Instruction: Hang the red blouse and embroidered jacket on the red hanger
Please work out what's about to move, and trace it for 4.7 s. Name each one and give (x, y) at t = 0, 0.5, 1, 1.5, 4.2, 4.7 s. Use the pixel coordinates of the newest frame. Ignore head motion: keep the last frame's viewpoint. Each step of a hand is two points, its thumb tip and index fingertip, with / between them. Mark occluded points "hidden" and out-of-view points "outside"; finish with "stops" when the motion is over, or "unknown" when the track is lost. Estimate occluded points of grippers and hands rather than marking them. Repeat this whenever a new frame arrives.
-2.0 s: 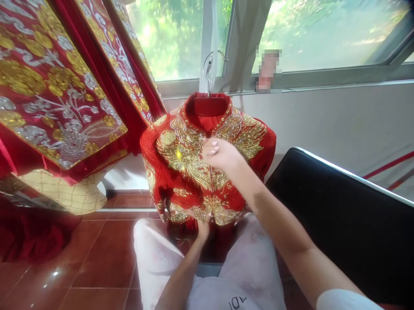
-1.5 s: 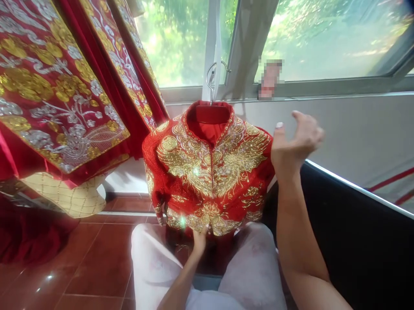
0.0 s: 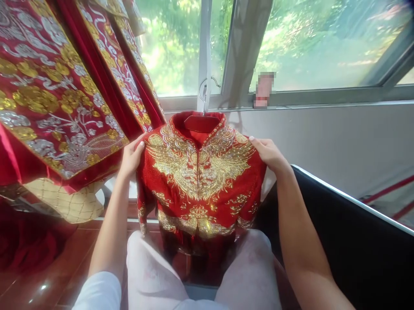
left hand: (144, 142)/(148, 138) (150, 138)/(156, 142) (163, 141)/(158, 147) (164, 143)/(157, 147) unknown
right hand: (251, 137)/(254, 151) (231, 149)/(234, 141) (196, 155)/(195, 157) (200, 218)/(206, 219) (218, 134)/(214, 132) (225, 129)/(225, 134)

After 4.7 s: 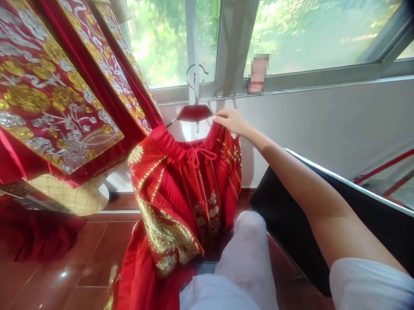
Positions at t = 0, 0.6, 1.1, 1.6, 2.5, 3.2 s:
red pleated drawstring blouse: (191, 185) (191, 178) (191, 184) (197, 174) (196, 174) (193, 179)
right hand: (215, 118)/(216, 123) (193, 193)/(194, 196) (199, 172)/(197, 165) (202, 209)/(214, 215) (196, 184)/(196, 190) (216, 140)/(240, 125)

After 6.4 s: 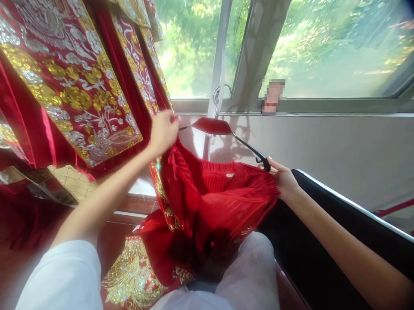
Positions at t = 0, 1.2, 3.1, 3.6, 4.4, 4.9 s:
red pleated drawstring blouse: (210, 202) (232, 196) (207, 184) (209, 188) (215, 182) (216, 182)
left hand: (176, 118)/(173, 125) (239, 128)/(238, 133) (187, 117)/(187, 133) (179, 134)/(173, 142) (208, 193)/(206, 188) (191, 207)/(193, 211)
right hand: (265, 157)/(264, 169) (275, 117)/(277, 113) (234, 128)/(240, 143) (256, 143)/(259, 154) (211, 197)/(227, 189) (228, 190)/(230, 190)

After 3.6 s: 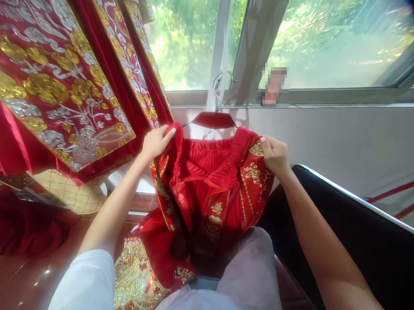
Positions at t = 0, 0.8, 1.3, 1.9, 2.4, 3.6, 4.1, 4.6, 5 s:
red pleated drawstring blouse: (210, 189) (216, 182) stops
left hand: (175, 131)/(168, 140) (208, 194)/(206, 188) (191, 209)/(193, 213) (186, 221)/(190, 228) (199, 227)/(200, 233) (199, 209)/(199, 210) (202, 209)/(201, 211) (203, 209)/(202, 211) (192, 205)/(196, 202)
right hand: (260, 140)/(262, 151) (213, 199)/(229, 189) (229, 191)/(232, 189) (194, 227)/(195, 233) (198, 224)/(198, 234) (199, 193)/(200, 197) (199, 175)/(199, 178) (203, 188)/(204, 187) (199, 205)/(194, 205)

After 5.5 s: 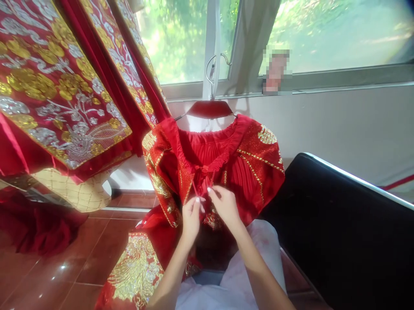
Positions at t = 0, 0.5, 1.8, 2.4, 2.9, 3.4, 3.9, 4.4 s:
red pleated drawstring blouse: (212, 174) (214, 176) (214, 174) (214, 175) (211, 181) stops
left hand: (200, 197)/(205, 205) (206, 204)/(208, 215) (176, 187)/(172, 187) (197, 196)/(192, 208) (151, 166)/(150, 173) (204, 170)/(202, 157) (207, 156)/(206, 160) (211, 162)/(213, 163)
right hand: (209, 189)/(210, 191) (200, 195)/(200, 197) (199, 197)/(199, 202) (213, 190)/(212, 193) (240, 155)/(237, 156) (209, 160)/(213, 158) (209, 161)/(208, 160) (215, 161)/(217, 159)

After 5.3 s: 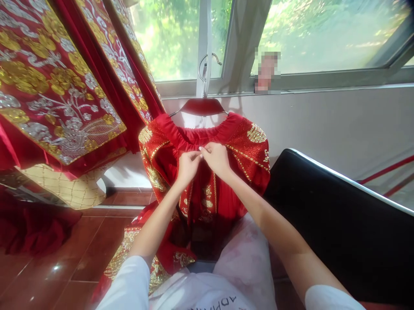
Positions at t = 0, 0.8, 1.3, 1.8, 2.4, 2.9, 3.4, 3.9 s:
left hand: (203, 155)/(206, 156) (202, 151)/(197, 150) (189, 156)/(190, 157) (189, 133)/(193, 138) (199, 143)/(198, 146) (199, 144)/(198, 148) (186, 146)/(187, 146) (193, 143)/(192, 145)
right hand: (202, 148)/(205, 155) (210, 147)/(217, 148) (229, 147)/(232, 139) (210, 143)/(209, 133) (205, 139)/(194, 127) (204, 139)/(199, 120) (218, 142)/(212, 125) (207, 145)/(203, 140)

